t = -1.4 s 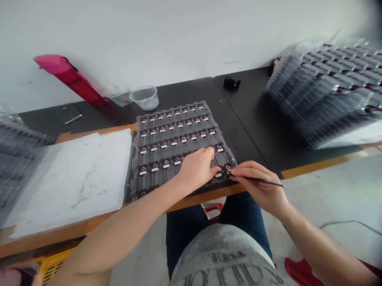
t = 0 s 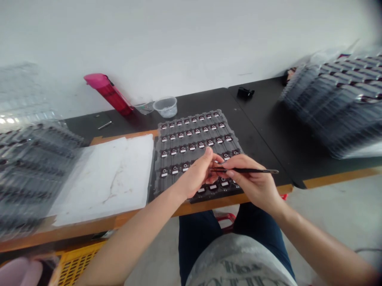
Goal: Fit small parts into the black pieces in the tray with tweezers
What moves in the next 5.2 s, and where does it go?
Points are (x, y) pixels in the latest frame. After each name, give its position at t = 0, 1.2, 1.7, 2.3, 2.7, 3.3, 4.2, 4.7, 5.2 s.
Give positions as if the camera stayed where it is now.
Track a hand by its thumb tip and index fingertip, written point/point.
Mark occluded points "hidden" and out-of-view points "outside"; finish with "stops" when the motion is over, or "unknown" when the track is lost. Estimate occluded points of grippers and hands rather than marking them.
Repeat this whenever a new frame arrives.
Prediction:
black tweezers: (245, 170) (256, 167) (258, 167) (261, 175) (253, 189) (248, 191) (252, 190) (260, 177) (234, 180)
left hand: (211, 146)/(224, 163) (223, 165)/(213, 172) (213, 161)/(213, 167) (216, 163)/(214, 171) (213, 175)/(209, 172) (214, 178)/(210, 172) (215, 180)/(211, 173) (196, 149)/(205, 159) (190, 150)/(204, 162)
right hand: (230, 172)/(225, 169) (239, 170)/(232, 166) (242, 170)/(237, 165) (241, 175)/(235, 171) (236, 189)/(228, 187) (233, 189)/(224, 189) (236, 190)/(229, 188) (242, 179)/(237, 174) (221, 180)/(213, 178)

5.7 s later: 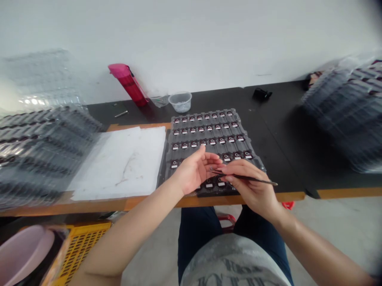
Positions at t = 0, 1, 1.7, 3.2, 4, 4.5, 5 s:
black tweezers: (245, 178) (244, 189) (241, 195) (244, 195) (243, 194) (242, 190) (242, 190)
left hand: (204, 145)/(218, 158) (210, 172)/(207, 170) (212, 177)/(207, 173) stops
right hand: (230, 177)/(223, 173) (230, 187)/(222, 185) (228, 191)/(218, 190) (231, 192)/(223, 190) (228, 192)/(219, 190) (228, 190)/(220, 185) (229, 188)/(220, 186)

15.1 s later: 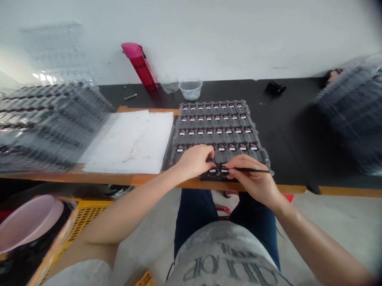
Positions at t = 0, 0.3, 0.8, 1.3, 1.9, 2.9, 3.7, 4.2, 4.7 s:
black tweezers: (245, 169) (292, 166) (309, 168) (306, 174) (228, 173) (246, 164) (229, 175) (229, 178) (231, 178)
left hand: (215, 165)/(211, 160) (216, 161)/(210, 159) (165, 154)/(166, 158) (158, 162)/(171, 158) (180, 162)/(197, 163) (189, 163)/(201, 167) (201, 162)/(200, 161) (201, 162)/(202, 156) (202, 164)/(200, 155)
right hand: (234, 170)/(227, 168) (272, 163)/(271, 159) (295, 163)/(297, 161) (289, 170)/(291, 167) (215, 179)/(205, 173) (229, 169)/(226, 164) (217, 173)/(212, 171) stops

